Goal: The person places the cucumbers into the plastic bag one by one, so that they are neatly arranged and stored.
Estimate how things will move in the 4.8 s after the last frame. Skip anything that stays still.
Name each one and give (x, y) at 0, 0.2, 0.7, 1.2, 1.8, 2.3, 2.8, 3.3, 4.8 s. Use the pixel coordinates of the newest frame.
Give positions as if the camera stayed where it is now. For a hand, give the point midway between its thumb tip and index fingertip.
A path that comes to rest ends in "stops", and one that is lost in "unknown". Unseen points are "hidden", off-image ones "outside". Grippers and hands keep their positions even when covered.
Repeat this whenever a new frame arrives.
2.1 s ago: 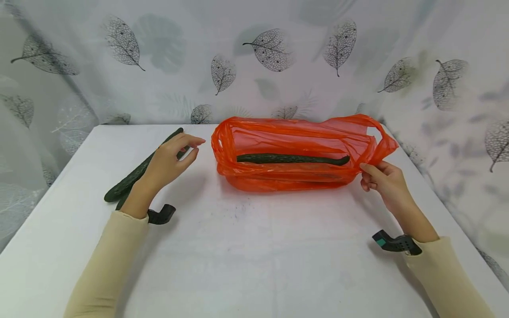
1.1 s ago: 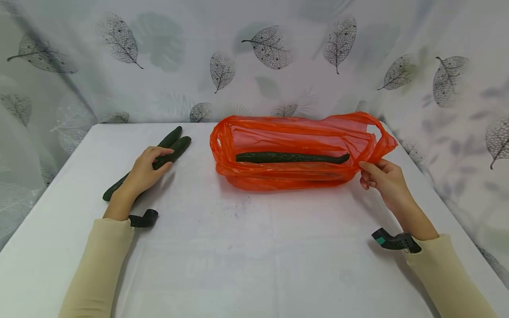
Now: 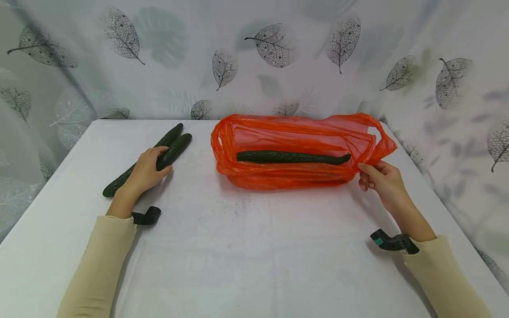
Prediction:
dark green cucumber with a thin stem end: (154, 167) (153, 167) (157, 169) (162, 172) (159, 162) (162, 148) (176, 134) (191, 130) (241, 135)
left hand: (171, 157) (171, 158) (174, 160) (178, 161) (175, 150) (182, 137) (197, 124) (216, 120) (274, 137)

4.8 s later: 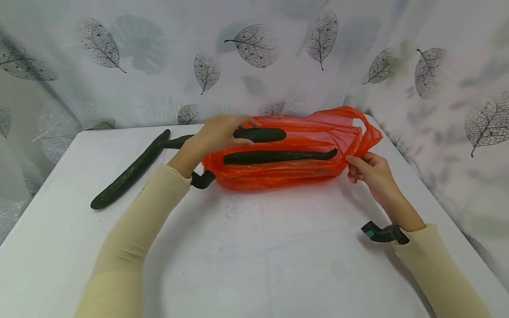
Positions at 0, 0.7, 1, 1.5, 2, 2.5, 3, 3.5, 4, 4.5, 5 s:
dark green cucumber with a thin stem end: (223, 138) (246, 138) (256, 138) (269, 138) (273, 141) (275, 144) (274, 146) stops
left hand: (258, 137) (281, 141) (290, 144) (300, 143) (302, 145) (300, 144) (298, 146) (294, 147) (292, 146) (289, 145) (290, 139)

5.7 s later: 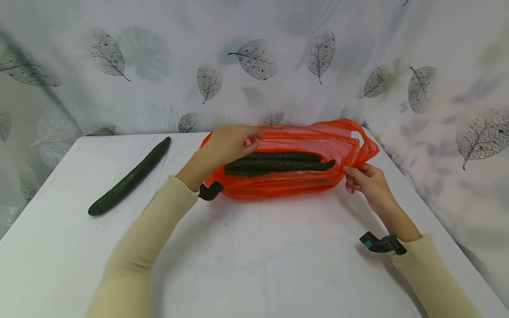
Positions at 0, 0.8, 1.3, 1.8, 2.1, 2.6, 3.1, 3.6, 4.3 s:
left hand: (263, 144) (205, 138) (184, 151) (168, 160) (164, 161) (155, 163) (151, 162) (147, 166) (145, 163)

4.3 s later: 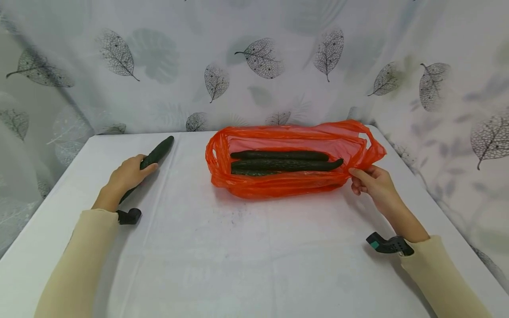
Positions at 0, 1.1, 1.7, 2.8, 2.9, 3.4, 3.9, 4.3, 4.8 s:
thick curved dark green cucumber: (138, 172) (151, 154) (164, 147) (191, 145) (197, 145) (220, 146) (240, 148) (253, 150) (266, 151)
left hand: (153, 161) (172, 144) (188, 139) (214, 141) (218, 142) (238, 146) (258, 149) (269, 152) (279, 152)

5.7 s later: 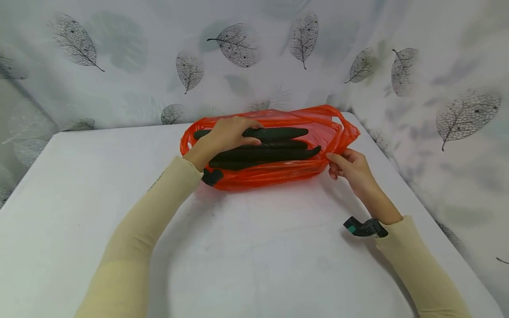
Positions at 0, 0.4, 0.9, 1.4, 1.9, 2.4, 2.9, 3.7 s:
thick curved dark green cucumber: (251, 135) (251, 135) (262, 137) (261, 137) (259, 136) (257, 135) (257, 135) (252, 134)
left hand: (265, 136) (266, 136) (275, 138) (274, 138) (271, 136) (270, 135) (266, 135) (245, 144)

